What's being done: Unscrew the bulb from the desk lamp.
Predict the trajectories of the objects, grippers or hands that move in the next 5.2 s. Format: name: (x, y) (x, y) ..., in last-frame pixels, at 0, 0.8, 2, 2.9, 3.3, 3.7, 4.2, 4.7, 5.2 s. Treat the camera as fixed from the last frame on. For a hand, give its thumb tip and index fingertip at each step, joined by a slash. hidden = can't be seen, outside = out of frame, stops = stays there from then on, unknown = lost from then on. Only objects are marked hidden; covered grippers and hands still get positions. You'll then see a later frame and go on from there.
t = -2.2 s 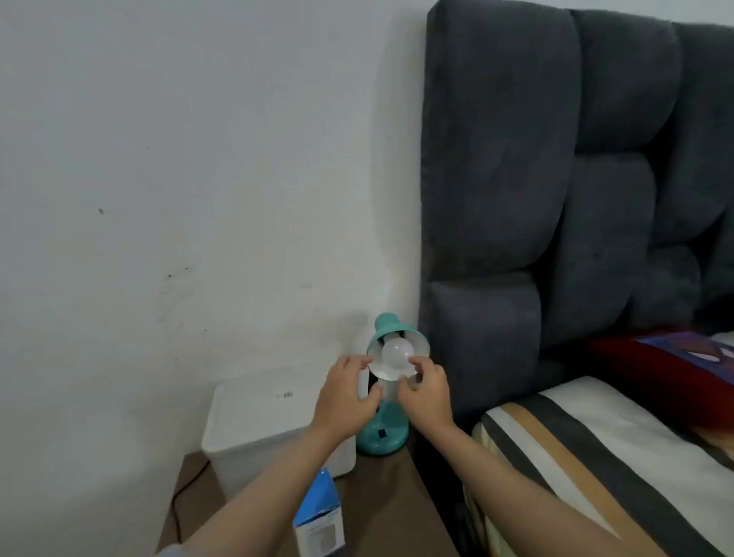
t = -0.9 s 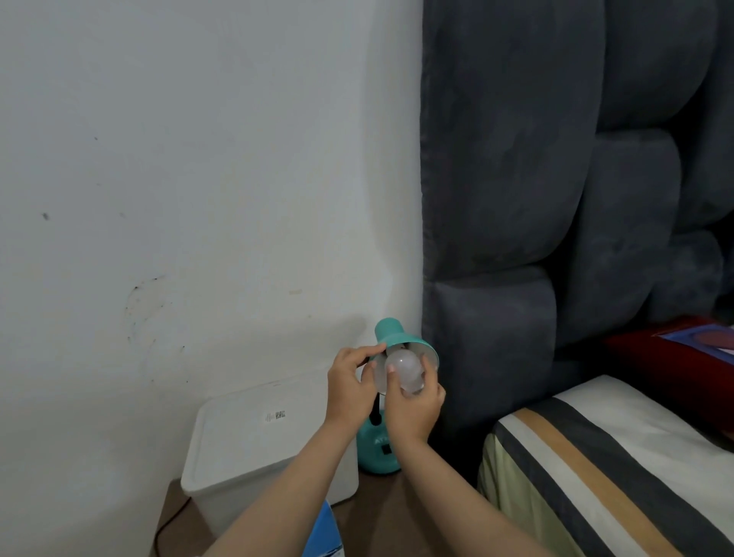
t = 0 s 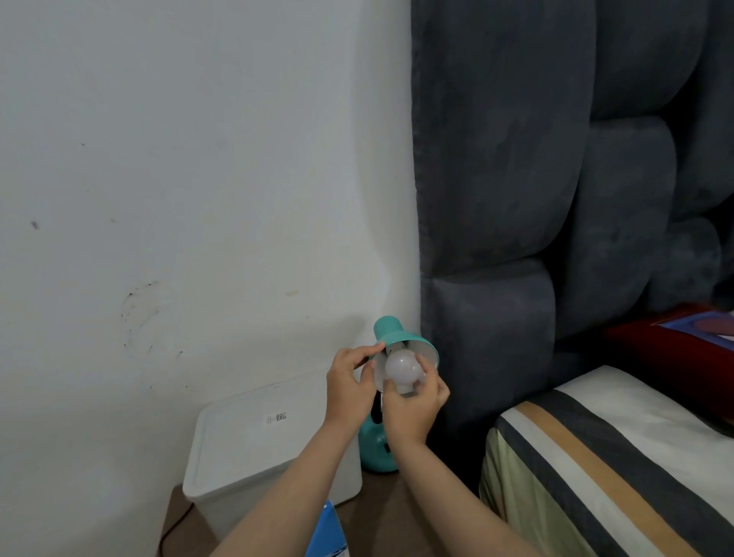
right hand: (384, 379)/(413, 355) (387, 375)/(415, 352) (389, 378)/(413, 351) (387, 370)/(411, 350) (392, 368)/(423, 356) (399, 365)/(418, 352) (395, 363)/(424, 359) (397, 362)/(422, 351) (391, 365)/(418, 352)

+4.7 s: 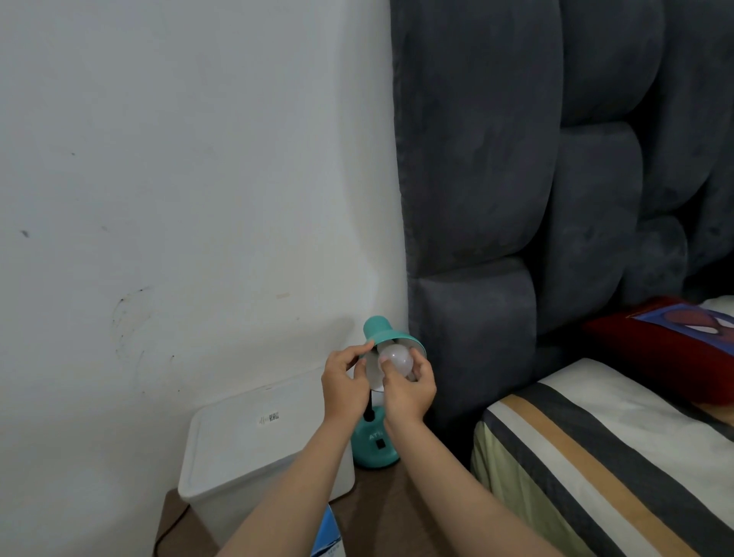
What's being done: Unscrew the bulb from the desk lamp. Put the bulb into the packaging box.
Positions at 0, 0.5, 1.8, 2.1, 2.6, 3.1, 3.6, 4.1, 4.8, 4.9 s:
white light bulb: (395, 359) (393, 361) (358, 530) (358, 530) (374, 526) stops
white light bulb: hidden hidden hidden hidden hidden hidden (305, 537) (302, 534) (325, 501) (330, 503)
blue and white bulb packaging box: (329, 536) (329, 536) (323, 547) (322, 549) (316, 550) (318, 548) (319, 548) stops
left hand: (363, 359)/(373, 342) (365, 359)/(373, 342) (329, 527)/(310, 505) (325, 532)/(308, 502) outside/(285, 531) outside/(291, 531) outside/(288, 496) outside/(282, 495) outside/(281, 497) outside/(285, 507)
right hand: (386, 358)/(409, 348) (380, 362)/(406, 349) (345, 539)/(365, 520) (343, 538)/(364, 513) (332, 549)/(332, 522) (329, 548)/(326, 515) (324, 534)/(325, 487) (297, 548)/(307, 495) (317, 496)/(323, 466) (322, 491)/(326, 466)

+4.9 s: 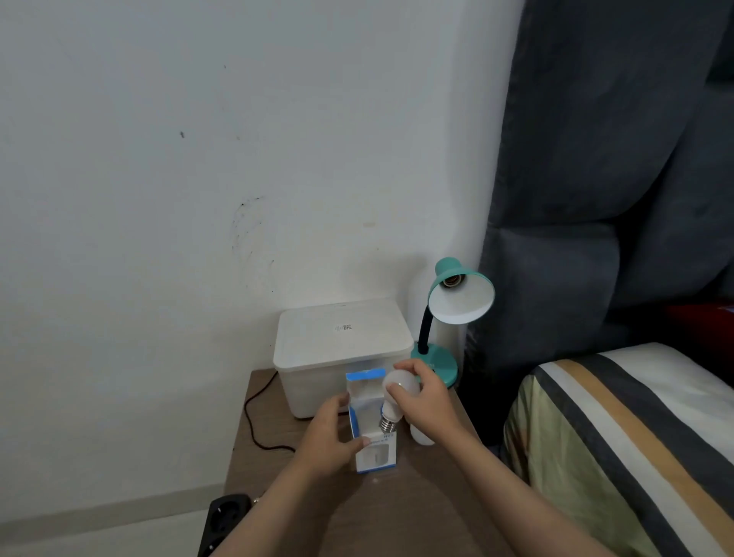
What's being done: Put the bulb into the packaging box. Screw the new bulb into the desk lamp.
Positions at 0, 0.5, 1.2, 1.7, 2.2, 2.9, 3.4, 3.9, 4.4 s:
white light bulb: (397, 393) (404, 427) (407, 424) (413, 439) (457, 369) (476, 303) (464, 297) stops
left hand: (371, 437)/(354, 394) (370, 433)/(365, 394) (365, 428)/(361, 410) (365, 425)/(360, 409) (403, 363)/(402, 343) (439, 296)/(447, 279) (429, 292)/(448, 275) stops
right hand: (390, 385)/(395, 368) (397, 396)/(391, 400) (384, 423)/(387, 416) (397, 416)/(393, 411) (449, 359)/(457, 347) (455, 315)/(477, 292) (449, 304)/(469, 286) stops

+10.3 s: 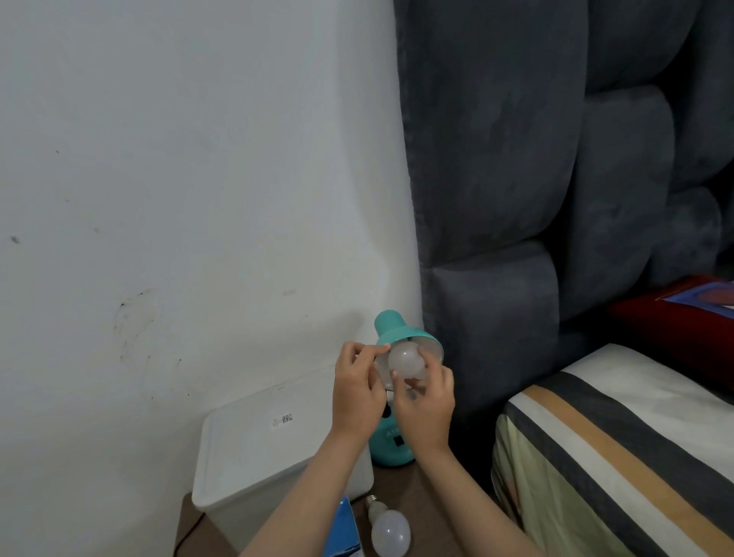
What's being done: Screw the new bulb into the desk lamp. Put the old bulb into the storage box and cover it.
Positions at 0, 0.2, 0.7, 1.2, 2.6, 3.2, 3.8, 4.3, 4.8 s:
white storage box lid: (278, 428) (278, 428) (278, 428) (278, 428) (287, 421) (293, 419) (287, 394) (355, 523) outside
left hand: (372, 367)/(387, 347) (371, 368)/(389, 346) (372, 368)/(388, 347) (371, 368)/(388, 346) (290, 452)/(234, 424) (269, 476)/(225, 459) (255, 471)/(206, 449) outside outside
right hand: (394, 375)/(415, 350) (392, 373)/(419, 348) (391, 373)/(413, 351) (394, 374)/(413, 351) (317, 449)/(340, 395) (296, 465)/(336, 412) (295, 457)/(333, 380) outside/(422, 545) outside

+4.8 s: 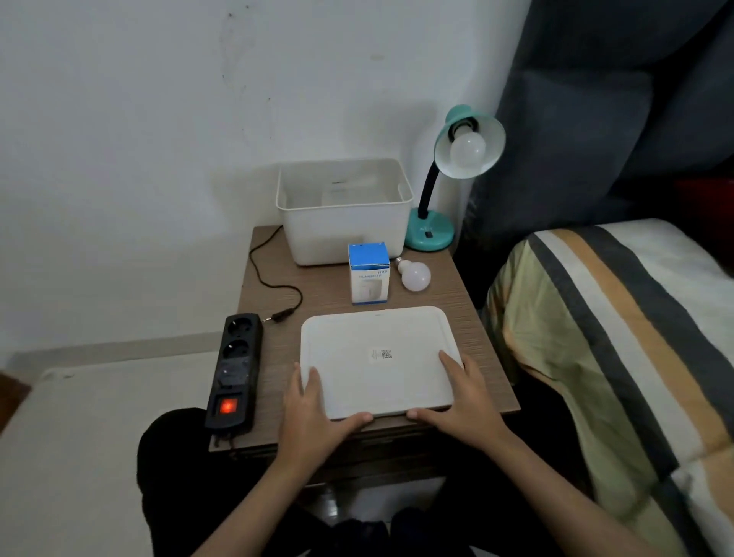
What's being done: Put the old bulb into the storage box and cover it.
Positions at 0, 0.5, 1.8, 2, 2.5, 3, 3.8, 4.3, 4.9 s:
white light bulb: (413, 274) (413, 274) (361, 166) (354, 176) (357, 171) (355, 174) (355, 174) hidden hidden
white storage box lid: (380, 359) (387, 375) (387, 375) (387, 375) (387, 375) (387, 375) (384, 349) (354, 227) (350, 216)
left hand: (374, 414)/(316, 369) (350, 329)/(307, 295) (329, 200)/(280, 179) (329, 202)/(279, 180) (330, 200)/(279, 180) (332, 275)/(291, 256) (344, 361)/(317, 335) (315, 222)/(293, 216) (312, 187)/(297, 183)
right hand: (404, 412)/(442, 349) (416, 318)/(439, 295) (357, 174)/(365, 152) (351, 181)/(361, 163) (357, 177)/(369, 156) (396, 292)/(403, 266) (422, 359)/(439, 329) (387, 208)/(406, 192) (370, 180)/(383, 170)

